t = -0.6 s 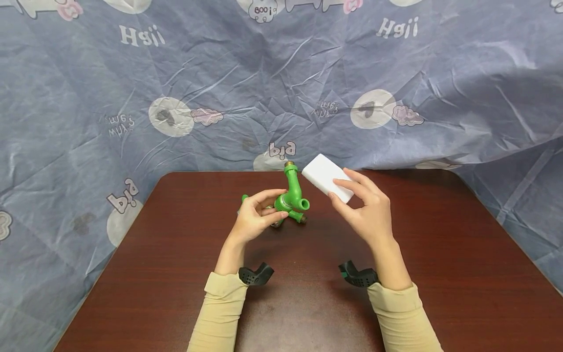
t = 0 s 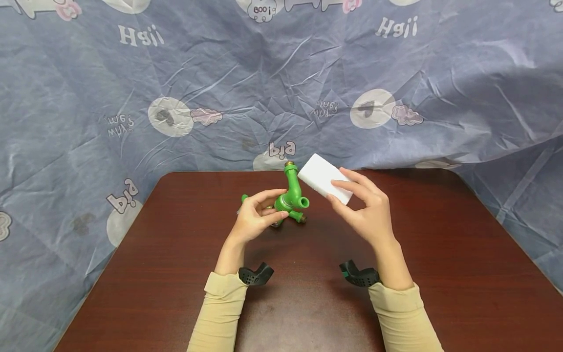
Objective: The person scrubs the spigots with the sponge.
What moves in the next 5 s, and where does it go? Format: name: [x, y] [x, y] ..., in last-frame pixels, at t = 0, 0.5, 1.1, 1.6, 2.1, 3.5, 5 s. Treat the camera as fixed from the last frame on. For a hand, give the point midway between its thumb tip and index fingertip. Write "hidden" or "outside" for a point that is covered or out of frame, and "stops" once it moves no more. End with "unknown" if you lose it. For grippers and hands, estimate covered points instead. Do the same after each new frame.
white rectangular sponge: [326, 179] [321, 185] [323, 183] [316, 186] [306, 188] [328, 175] [313, 186]
left hand: [293, 204] [291, 202] [287, 199] [284, 196] [287, 195] [299, 201] [294, 198]
right hand: [337, 193] [335, 195] [334, 195] [328, 197] [319, 199] [335, 187] [328, 196]

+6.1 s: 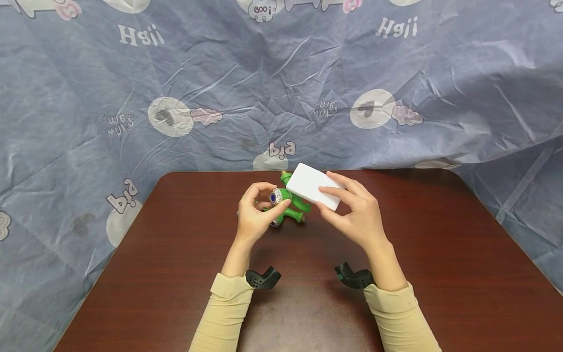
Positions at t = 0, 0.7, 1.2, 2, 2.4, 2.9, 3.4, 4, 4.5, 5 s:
white rectangular sponge: [314, 187] [312, 189] [303, 191] [325, 178] [308, 186] [313, 182] [318, 181] [302, 193] stops
right hand: [327, 198] [325, 199] [318, 202] [333, 188] [322, 195] [324, 192] [328, 192] [317, 203] stops

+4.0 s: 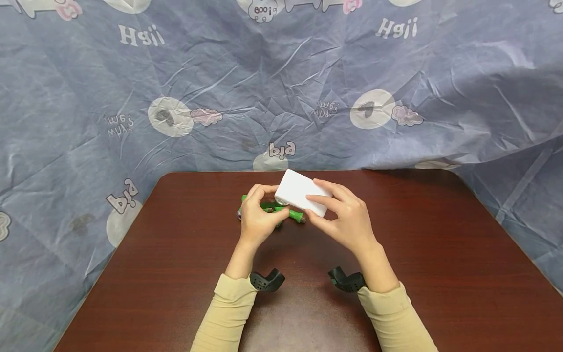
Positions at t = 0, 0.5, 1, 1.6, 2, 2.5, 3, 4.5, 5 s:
white rectangular sponge: [303, 193] [300, 196] [300, 196] [314, 186] [311, 188] [300, 195] [313, 182] [315, 184] [325, 186]
green plastic spigot: [281, 202] hidden hidden [281, 193] [284, 197] [297, 181] [293, 198] [285, 189] [283, 187]
left hand: [291, 199] [291, 199] [290, 198] [285, 192] [287, 189] [289, 203] [288, 203] [279, 200] [277, 197]
right hand: [317, 203] [315, 204] [316, 204] [326, 196] [324, 198] [316, 206] [325, 196] [328, 195] [336, 197]

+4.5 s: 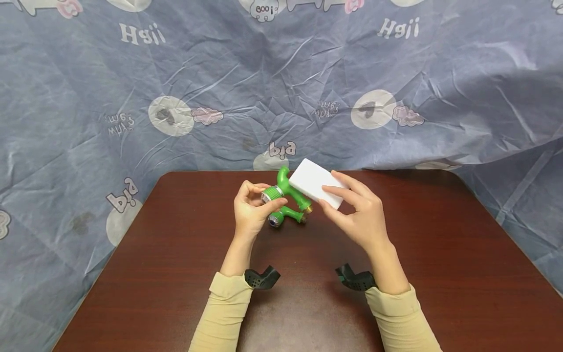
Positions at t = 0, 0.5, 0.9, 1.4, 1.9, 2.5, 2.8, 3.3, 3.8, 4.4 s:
white rectangular sponge: [317, 184] [326, 186] [319, 181] [296, 193] [335, 173] [299, 194] [315, 187] [331, 176] [334, 177] [336, 186]
green plastic spigot: [286, 189] [284, 187] [288, 189] [293, 186] [293, 192] [277, 195] [289, 192] [271, 181] [247, 176] [226, 187]
left hand: [280, 199] [278, 197] [282, 200] [289, 205] [286, 202] [284, 199] [282, 198] [266, 183] [246, 184] [227, 193]
right hand: [330, 196] [337, 197] [333, 193] [309, 206] [343, 184] [312, 207] [325, 199] [342, 185] [342, 187] [344, 192]

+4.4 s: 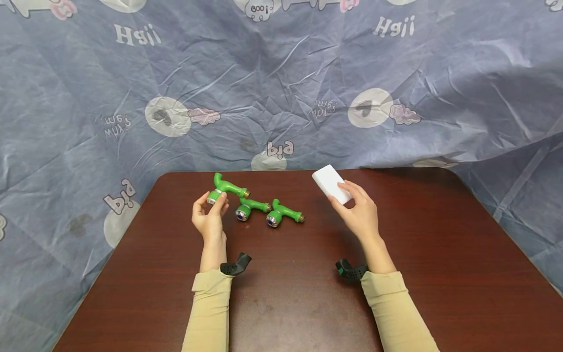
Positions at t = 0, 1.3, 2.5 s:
white rectangular sponge: [333, 185] [334, 200] hidden
green plastic spigot: [223, 187] [215, 201] hidden
left hand: [224, 193] [215, 208] unknown
right hand: [341, 191] [344, 203] unknown

